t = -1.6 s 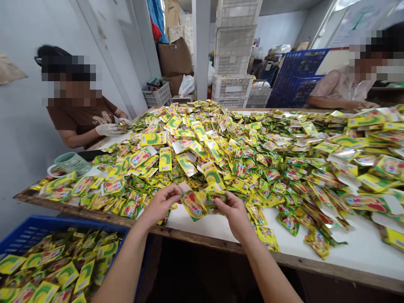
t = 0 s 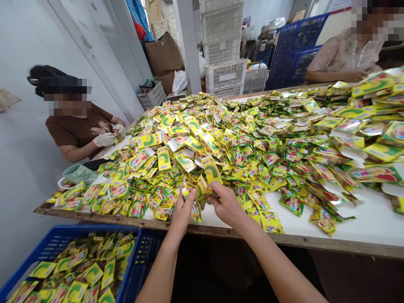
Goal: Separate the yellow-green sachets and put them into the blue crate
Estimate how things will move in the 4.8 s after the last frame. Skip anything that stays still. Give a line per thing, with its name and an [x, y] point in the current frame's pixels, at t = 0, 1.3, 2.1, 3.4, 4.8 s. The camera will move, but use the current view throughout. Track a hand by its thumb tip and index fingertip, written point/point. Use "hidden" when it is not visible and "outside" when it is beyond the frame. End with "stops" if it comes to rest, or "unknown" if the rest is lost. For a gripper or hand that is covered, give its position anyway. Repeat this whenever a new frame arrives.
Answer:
small yellow carton: hidden [196, 206] [201, 196] [214, 205] [212, 210]
yellow-green sachet: [210, 195] [222, 243] [236, 216] [238, 203] hidden
right hand: [211, 197]/[208, 197] [210, 229]/[206, 220] [231, 202]/[233, 206] [235, 194]/[237, 194] [217, 202]/[213, 205]

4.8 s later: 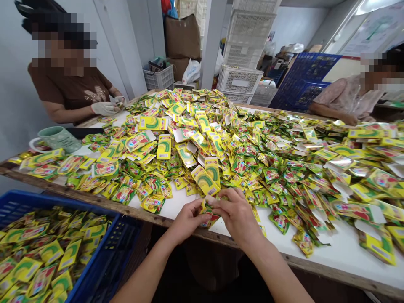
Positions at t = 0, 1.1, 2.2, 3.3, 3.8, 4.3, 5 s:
small yellow carton: [209, 214] [203, 214] [201, 221] hidden hidden hidden hidden
small yellow carton: [204, 181] [204, 181] [204, 181] [204, 181] [194, 184] [217, 215] [208, 215]
yellow-green sachet: hidden hidden hidden [257, 230] [255, 231] [239, 203] [214, 207]
left hand: [214, 216]/[215, 208] [198, 206]/[197, 196] [197, 226]/[211, 219] [170, 189]/[163, 178] [201, 194]/[193, 174] [218, 212]/[216, 210] [217, 218]/[216, 210]
right hand: [216, 207]/[211, 209] [208, 202]/[204, 200] [277, 223]/[277, 219] [259, 235]/[252, 221] [258, 238]/[253, 228] [237, 201]/[236, 196] [224, 213]/[215, 208]

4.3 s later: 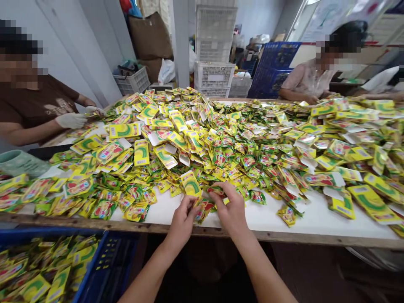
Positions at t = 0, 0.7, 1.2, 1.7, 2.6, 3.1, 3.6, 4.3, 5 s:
small yellow carton: [199, 208] [190, 210] [194, 209] [192, 211] [195, 212] [177, 209] hidden hidden hidden
small yellow carton: [191, 184] [191, 184] [191, 184] [191, 184] [191, 184] [191, 184] [191, 184] [178, 205] [188, 210]
yellow-green sachet: [216, 193] [194, 202] hidden hidden hidden hidden hidden hidden hidden
yellow-green sachet: hidden hidden hidden hidden hidden hidden [228, 213] [222, 193] [192, 196]
left hand: [200, 205]/[199, 204] [198, 211]/[198, 203] [194, 208]/[199, 201] [187, 205]/[195, 199] [192, 212]/[196, 205] [165, 209]/[166, 196] [151, 204]/[150, 198] [179, 202]/[176, 191] [192, 210]/[191, 203]
right hand: [214, 191]/[213, 186] [205, 204]/[195, 202] [200, 205]/[195, 201] [194, 210]/[192, 208] [199, 205]/[196, 205] [236, 193]/[241, 188] [237, 216]/[226, 208] [217, 201]/[218, 191] [194, 197]/[191, 195]

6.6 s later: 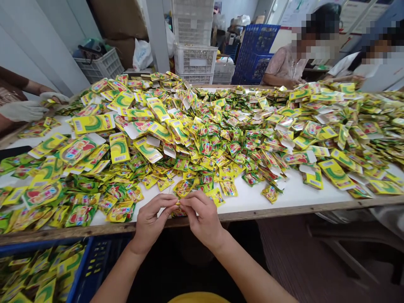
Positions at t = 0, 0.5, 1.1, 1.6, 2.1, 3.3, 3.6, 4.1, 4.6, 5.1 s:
small yellow carton: [179, 207] [155, 206] hidden hidden hidden hidden hidden hidden hidden hidden
small yellow carton: [119, 147] [119, 147] [119, 147] [155, 161] [195, 201] [193, 205] [192, 207] [196, 204] [195, 203] [195, 199]
yellow-green sachet: [216, 198] [214, 199] [206, 191] [209, 193] [196, 187] hidden hidden hidden hidden hidden
left hand: [173, 208]/[178, 204] [160, 209]/[160, 198] [116, 183]/[118, 179] [158, 166]/[156, 158] [196, 202]/[191, 203] [197, 205]/[199, 199] [197, 205]/[200, 199] [194, 198]/[200, 199] [192, 199]/[192, 195] [194, 196]/[194, 188]
right hand: [185, 206]/[179, 206] [212, 198]/[213, 186] [204, 193]/[205, 186] [206, 193]/[207, 187] [200, 186]/[194, 187] [194, 197]/[197, 198] [197, 198]/[197, 204] [208, 201]/[206, 195] [202, 194]/[198, 191] [198, 194]/[194, 189]

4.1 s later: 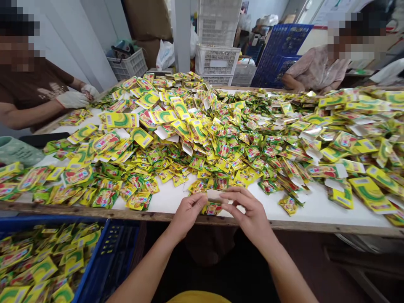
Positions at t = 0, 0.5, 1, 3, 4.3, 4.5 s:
yellow-green sachet: hidden hidden hidden [260, 200] [227, 186] [223, 190]
left hand: [209, 198]/[215, 199] [207, 198]/[207, 194] [209, 196]/[210, 188] unknown
right hand: [224, 203]/[222, 196] [219, 195]/[214, 192] [215, 195]/[210, 188] [254, 193]/[262, 196] [228, 185]/[231, 181] [222, 188]/[222, 183]

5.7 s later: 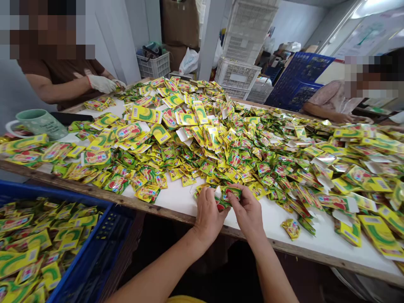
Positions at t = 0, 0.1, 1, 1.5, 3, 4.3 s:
small yellow carton: [219, 199] [218, 199] [211, 204] [211, 206] [214, 207] [213, 210]
yellow-green sachet: [232, 195] [227, 197] [215, 203] [210, 200] hidden hidden
left hand: [227, 203]/[217, 194] [224, 202]/[217, 194] [217, 209]/[216, 204] [209, 203]/[214, 194] [212, 199]/[213, 193] [208, 212]/[215, 205]
right hand: [228, 193]/[229, 188] [227, 196]/[225, 190] [215, 203]/[212, 202] [216, 201]/[213, 201] [220, 200]/[214, 195] [218, 208]/[214, 204]

